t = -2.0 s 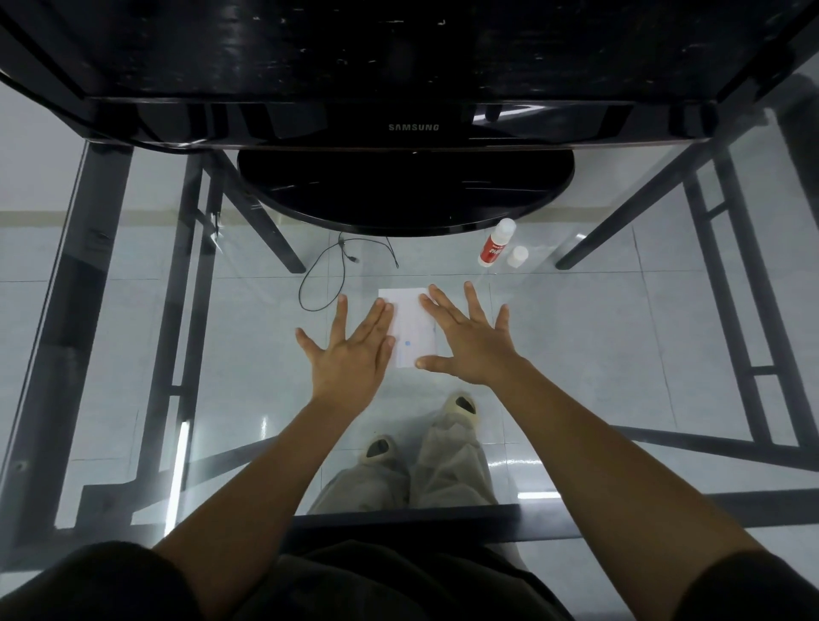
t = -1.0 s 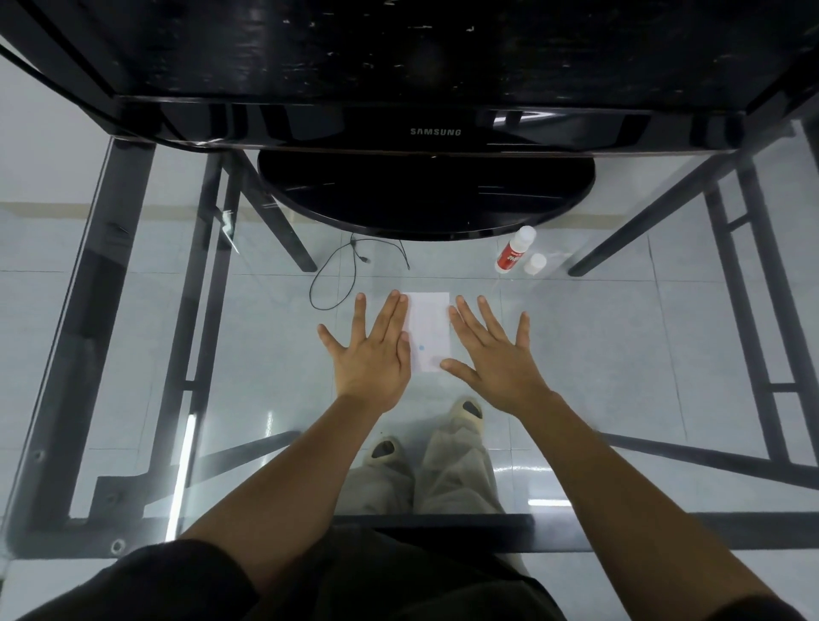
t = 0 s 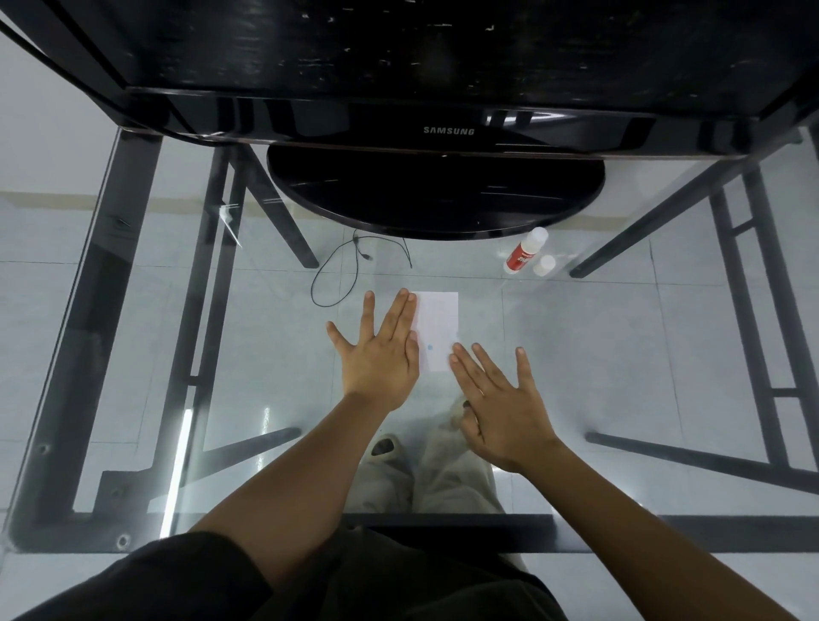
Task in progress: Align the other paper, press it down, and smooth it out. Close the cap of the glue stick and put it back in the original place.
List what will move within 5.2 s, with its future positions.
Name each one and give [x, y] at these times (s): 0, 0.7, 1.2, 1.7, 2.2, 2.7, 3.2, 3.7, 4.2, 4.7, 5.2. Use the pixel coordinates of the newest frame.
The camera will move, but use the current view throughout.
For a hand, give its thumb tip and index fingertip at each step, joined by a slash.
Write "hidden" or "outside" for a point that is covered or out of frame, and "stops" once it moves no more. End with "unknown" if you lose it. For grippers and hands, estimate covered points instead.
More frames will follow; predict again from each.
red and white glue stick: [526, 251] [526, 251] [526, 251] [526, 251] [526, 251] [526, 251] [527, 250] [495, 251] [469, 232] [458, 262] [478, 272]
left hand: [409, 331]/[403, 291] [410, 332]/[404, 292] [413, 333]/[405, 293] [412, 331]/[404, 292] [415, 332]/[402, 291] [414, 290]/[396, 255] [530, 266]/[514, 235] [499, 267]/[488, 242] [464, 250]/[447, 248] [459, 285]/[444, 265] [438, 278]/[457, 303]
right hand: [457, 406]/[453, 354] [466, 357]/[476, 317] [434, 331]/[448, 287] [438, 325]/[465, 284] [444, 327]/[467, 287] [504, 338]/[523, 303] [517, 339]/[539, 305] [516, 333]/[538, 301] [497, 225]/[486, 214] [471, 229]/[460, 256] [501, 232]/[483, 255]

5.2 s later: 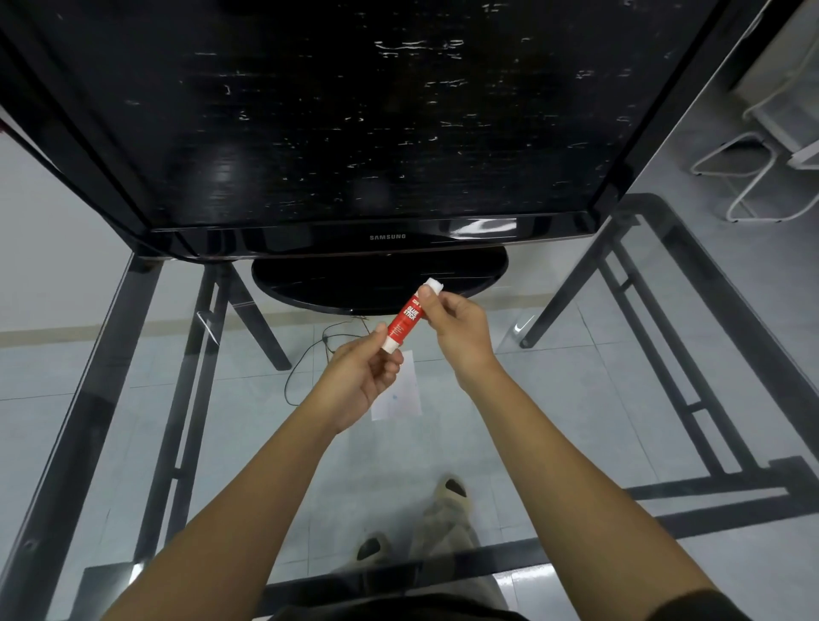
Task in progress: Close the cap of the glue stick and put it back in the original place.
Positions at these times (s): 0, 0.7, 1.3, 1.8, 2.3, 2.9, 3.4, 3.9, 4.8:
red and white glue stick: [411, 316] [411, 303] [409, 294] [408, 297] [412, 293] [413, 294] [413, 295] [415, 289] [398, 307]
left hand: [385, 324]/[402, 342] [380, 317]/[400, 341] [396, 318]/[395, 309] [380, 305]/[395, 335] [387, 309]/[396, 319] [401, 314]/[398, 313] [384, 297]/[406, 327] [395, 303]/[398, 307] [393, 330]/[385, 312]
right hand: [421, 288]/[414, 306] [425, 275]/[418, 290] [412, 280]/[418, 266] [413, 280]/[439, 263] [418, 277]/[457, 259] [420, 279]/[445, 264] [419, 279]/[441, 265] [423, 274]/[442, 261] [461, 324]/[473, 305]

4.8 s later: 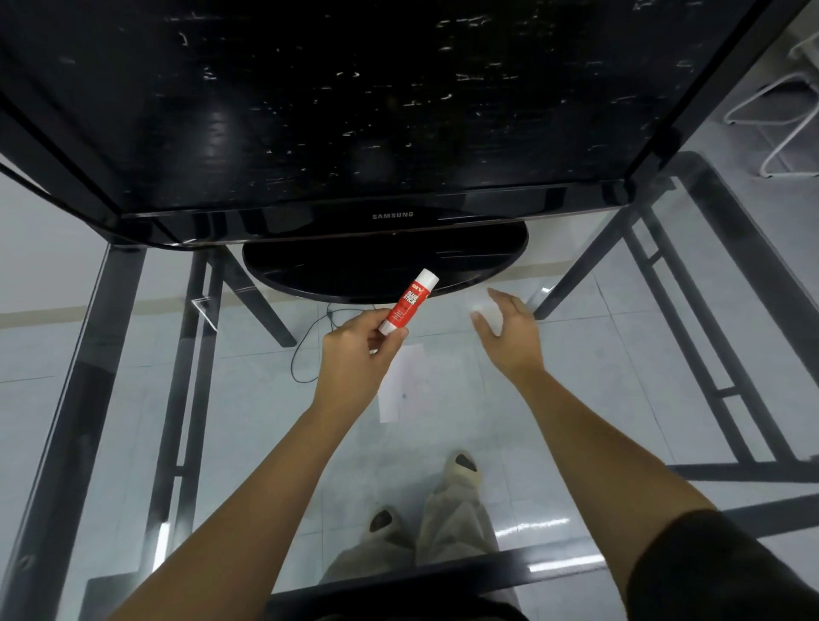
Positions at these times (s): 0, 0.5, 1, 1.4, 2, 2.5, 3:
red and white glue stick: [408, 302] [405, 312] [425, 310] [422, 304] [426, 307] [441, 298] [458, 314]
white glue stick cap: [484, 311] [486, 306] [462, 273] [462, 273] [454, 286] [465, 277] [465, 301]
left hand: [404, 329]/[393, 307] [401, 338]/[389, 318] [415, 332]/[404, 306] [415, 329]/[402, 301] [418, 328]/[409, 301] [416, 321]/[404, 289] [358, 351]/[335, 323]
right hand: [479, 314]/[492, 290] [491, 309]/[489, 294] [471, 278]/[467, 258] [470, 281]/[465, 257] [461, 293]/[458, 267] [452, 288]/[452, 282] [460, 315]/[457, 315]

